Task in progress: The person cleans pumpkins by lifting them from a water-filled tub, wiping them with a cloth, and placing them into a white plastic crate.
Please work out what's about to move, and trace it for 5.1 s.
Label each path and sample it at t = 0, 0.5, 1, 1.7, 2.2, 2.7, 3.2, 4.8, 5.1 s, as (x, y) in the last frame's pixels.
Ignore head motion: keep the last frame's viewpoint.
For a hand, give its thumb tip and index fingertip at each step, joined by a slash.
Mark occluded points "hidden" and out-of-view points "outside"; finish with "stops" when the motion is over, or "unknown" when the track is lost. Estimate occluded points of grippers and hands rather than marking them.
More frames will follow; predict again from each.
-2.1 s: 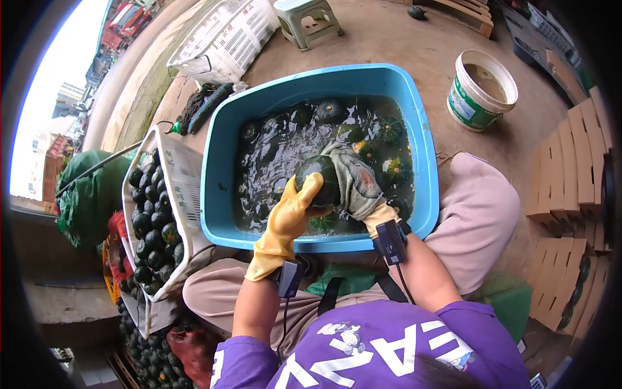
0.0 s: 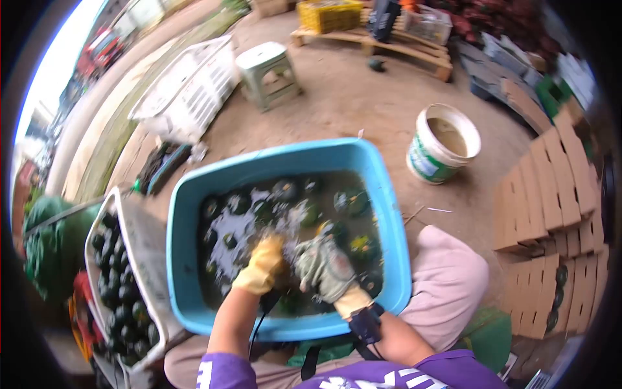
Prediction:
grey-green wiping cloth: (324, 265) (333, 273) (331, 276) (321, 276) (302, 270) (326, 272) (317, 273) (333, 262) (325, 266)
small dark green pumpkin: hidden (308, 269) (304, 261) (289, 277) (283, 281) (301, 266) (290, 284) hidden hidden
left hand: (281, 263)/(285, 251) (322, 276)/(301, 225) (320, 258)/(293, 237) (292, 279)/(271, 257) (270, 251)/(270, 261) (309, 275)/(290, 258) (271, 274)/(293, 277) (318, 279)/(298, 245) (331, 295)/(312, 263)
right hand: (319, 241)/(300, 254) (300, 283)/(297, 255) (297, 273)/(302, 265) (294, 282)/(298, 265) (286, 278)/(281, 266) (297, 284)/(286, 263) (295, 273)/(292, 257) (315, 260)/(313, 264) (305, 262)/(306, 265)

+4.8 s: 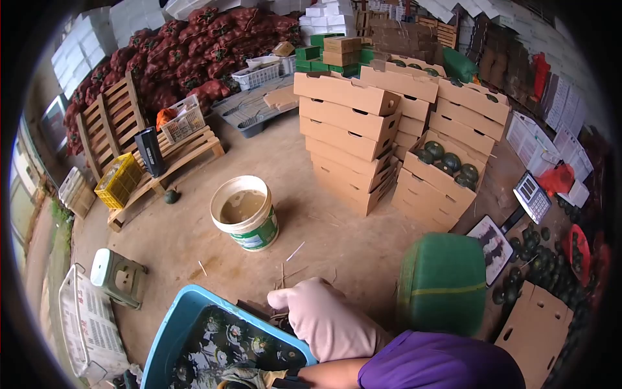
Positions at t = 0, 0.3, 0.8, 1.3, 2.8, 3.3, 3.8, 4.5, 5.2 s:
grey-green wiping cloth: (239, 376) (240, 382) (245, 382) outside (259, 382) (264, 365) (249, 370) (257, 387) (254, 386)
small dark green pumpkin: hidden hidden hidden hidden (219, 379) (214, 371) (226, 372) outside outside
left hand: outside/(211, 386) outside outside outside unknown
right hand: (227, 385)/(231, 388) outside outside/(234, 388) outside (231, 374)/(232, 382) (243, 352)/(242, 363) (233, 379)/(222, 370) outside/(223, 387) outside

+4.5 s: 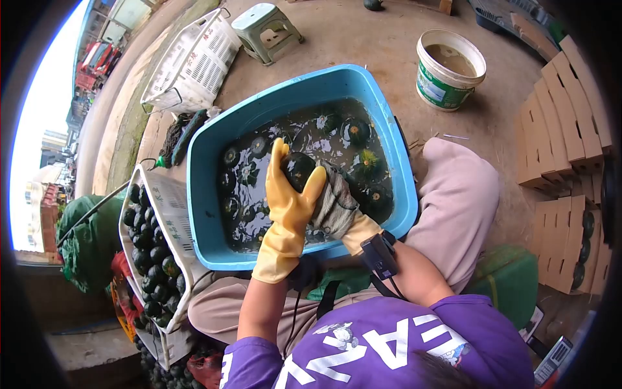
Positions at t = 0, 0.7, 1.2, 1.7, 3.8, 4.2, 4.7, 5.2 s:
grey-green wiping cloth: (333, 201) (335, 198) (322, 211) (335, 196) (344, 187) (334, 194) (336, 193) (333, 201)
small dark green pumpkin: (299, 173) (302, 202) (304, 215) (311, 200) hidden hidden hidden hidden
small dark green pumpkin: hidden hidden hidden hidden (322, 172) (313, 194) (294, 195) (297, 197)
left hand: (322, 178)/(275, 148) (311, 207)/(306, 186) (290, 180)/(296, 182) (330, 209)/(294, 182) (337, 177)/(328, 151) (323, 201)/(306, 149) (308, 211)/(300, 190) (288, 207)/(289, 188)
right hand: (300, 193)/(303, 173) (312, 197)/(306, 184) (310, 207)/(304, 192) (310, 188)/(311, 182) (317, 178)/(322, 174) (301, 212)/(304, 188) (320, 197)/(310, 188) (310, 200)/(305, 189)

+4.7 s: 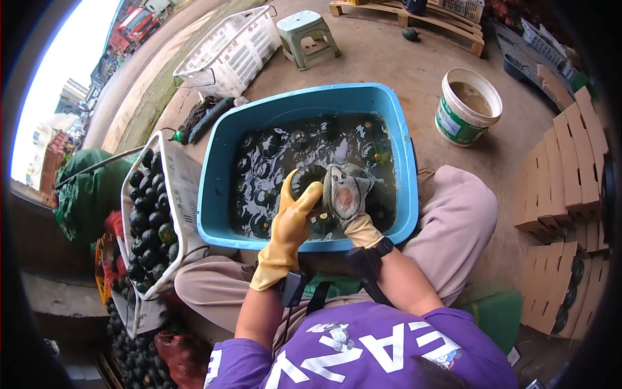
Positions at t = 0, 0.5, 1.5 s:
left hand: (320, 199)/(316, 179) (302, 191)/(306, 176) (314, 168)/(309, 151)
right hand: (330, 193)/(323, 184) (322, 192)/(319, 182) (318, 185)/(316, 171)

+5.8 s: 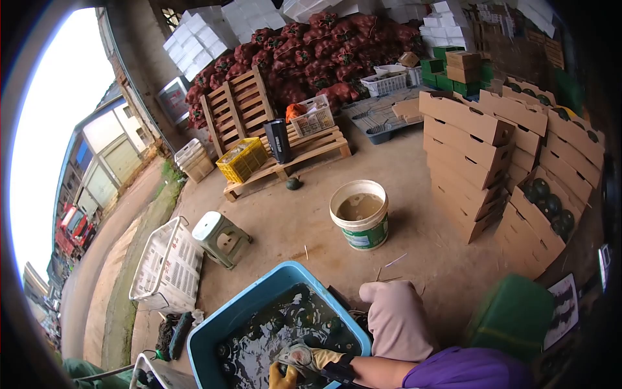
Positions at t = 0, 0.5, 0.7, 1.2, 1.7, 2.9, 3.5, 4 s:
grey-green wiping cloth: hidden hidden hidden (306, 343) (300, 357) (302, 347) (300, 347) (308, 350)
small dark green pumpkin: hidden hidden (284, 362) (284, 353) (285, 370) (273, 380) hidden hidden
left hand: (289, 367)/(286, 364) (270, 357)/(261, 353) (263, 341)/(273, 348) (300, 362)/(266, 352) (268, 361)/(276, 364) (247, 384)/(261, 370) (199, 359)/(200, 357) (280, 345)/(281, 344)

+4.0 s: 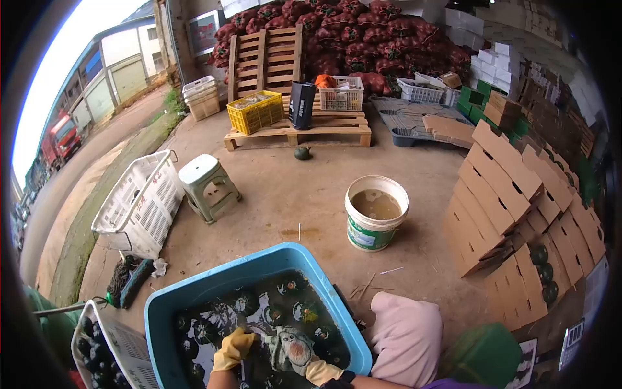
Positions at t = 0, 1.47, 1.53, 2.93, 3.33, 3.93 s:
grey-green wiping cloth: (290, 349) (277, 357) (272, 363) (293, 353) (285, 356) (288, 357)
small dark green pumpkin: hidden hidden hidden (266, 355) (264, 371) hidden
left hand: (260, 337)/(259, 335) (262, 360)/(250, 347) (257, 352)/(243, 344) (285, 359)/(246, 348) (244, 379)/(249, 359) (106, 349)/(111, 346)
right hand: (276, 345)/(273, 340) (265, 354)/(262, 339) (266, 354)/(262, 339) (271, 353)/(261, 339) (282, 344)/(264, 350) (292, 340)/(270, 345)

